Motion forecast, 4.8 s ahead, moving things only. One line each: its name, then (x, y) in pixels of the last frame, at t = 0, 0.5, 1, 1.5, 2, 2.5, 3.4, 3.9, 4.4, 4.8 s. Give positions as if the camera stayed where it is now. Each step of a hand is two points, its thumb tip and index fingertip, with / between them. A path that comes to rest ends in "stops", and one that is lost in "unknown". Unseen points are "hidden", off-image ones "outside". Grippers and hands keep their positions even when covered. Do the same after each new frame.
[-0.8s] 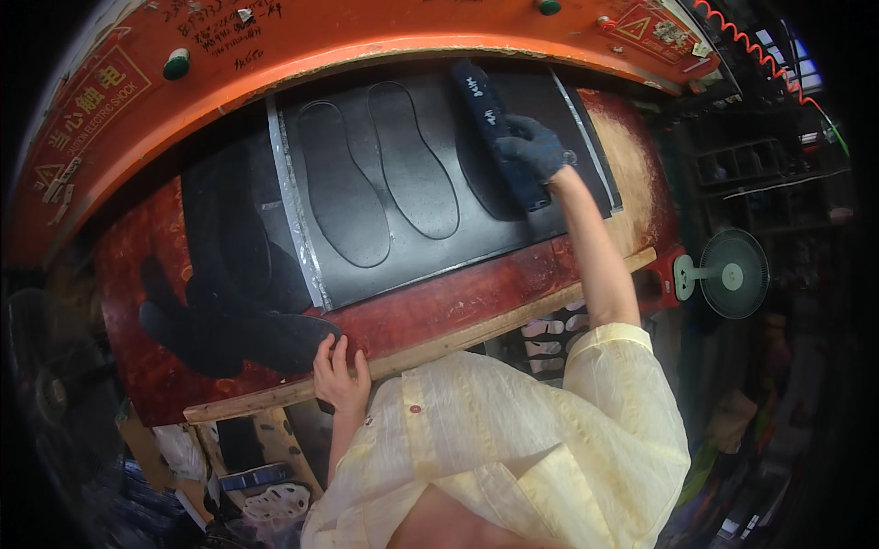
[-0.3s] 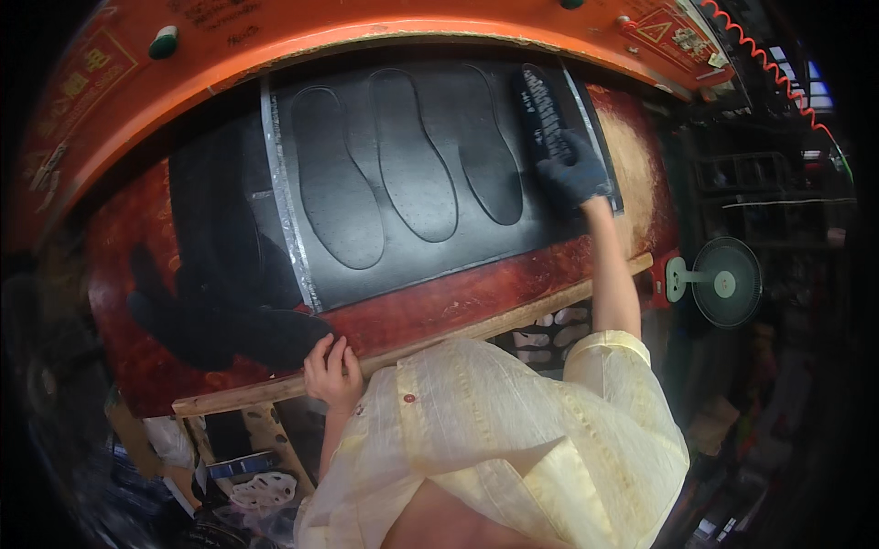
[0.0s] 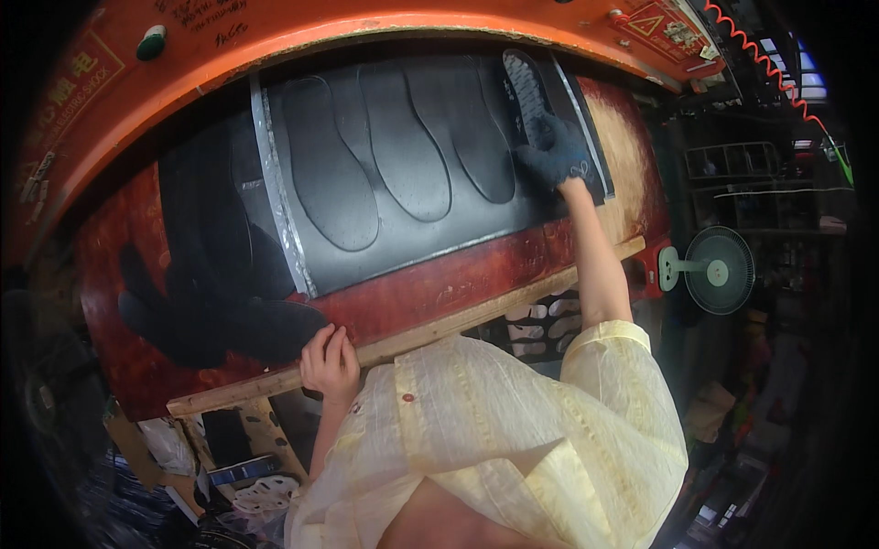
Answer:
insole-shaped cutting die: (530, 113) (544, 120) (570, 162) (561, 156) (538, 134) (539, 132) hidden hidden hidden hidden
red sliding table with wooden edge: (405, 294) (409, 279) (415, 272) (420, 268) (422, 271) (418, 275) (422, 253) (464, 228) (453, 234) (436, 296)
left hand: (342, 338)/(342, 330) (334, 329)/(331, 321) (330, 328)/(331, 326) (325, 335)/(326, 332) (328, 343)/(330, 337) (333, 347)/(333, 339) (308, 312)/(311, 308) (311, 279)/(310, 279) (316, 287)/(309, 283) (339, 348)/(332, 342)
right hand: (522, 150)/(543, 115) (558, 108)/(566, 94) (574, 176)/(579, 168) (552, 169)/(578, 157) (532, 171)/(552, 168) (534, 175)/(552, 171) (638, 175)/(636, 172) (529, 268)/(554, 239) (515, 263)/(527, 228) (518, 310)/(531, 282)

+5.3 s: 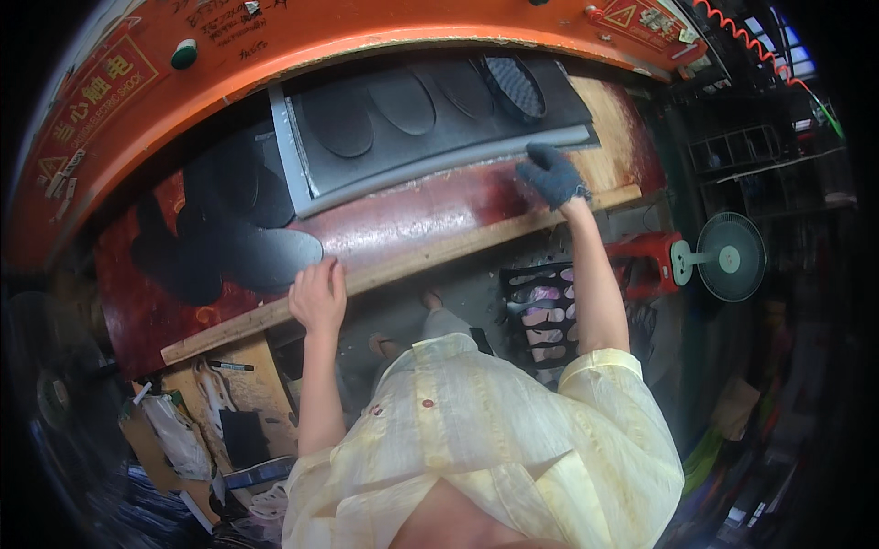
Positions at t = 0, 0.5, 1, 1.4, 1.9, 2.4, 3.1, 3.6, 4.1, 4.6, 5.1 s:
insole-shaped cutting die: (514, 86) (489, 61) (471, 73) (519, 63) (503, 59) (508, 67) (524, 96) (531, 105) (525, 102) (520, 95) (529, 107)
black sheet with insole outlines: (429, 113) (429, 113) (391, 119) (398, 125) (396, 135) stops
red sliding table with wooden edge: (401, 220) (414, 228) (445, 197) (445, 197) (445, 197) (428, 207) (437, 211) (438, 209) (441, 210) (440, 206) (434, 208)
left hand: (337, 267)/(333, 265) (338, 285)/(335, 282) (448, 181)/(437, 133) (455, 185)/(454, 141) (355, 266)/(356, 256) (351, 271)/(351, 263) (341, 264)/(339, 259) (338, 265)/(336, 268) (334, 272)/(334, 274) (333, 272)/(333, 273) (333, 264)/(335, 266)
right hand: (515, 167)/(524, 150) (477, 93)/(500, 55) (460, 96)/(478, 69) (516, 68)/(513, 57) (489, 88)/(505, 61) (505, 71)/(516, 57) (529, 122)/(545, 102) (520, 117)/(535, 101) (510, 115)/(527, 109) (509, 116)/(524, 114) (527, 118)/(537, 109)

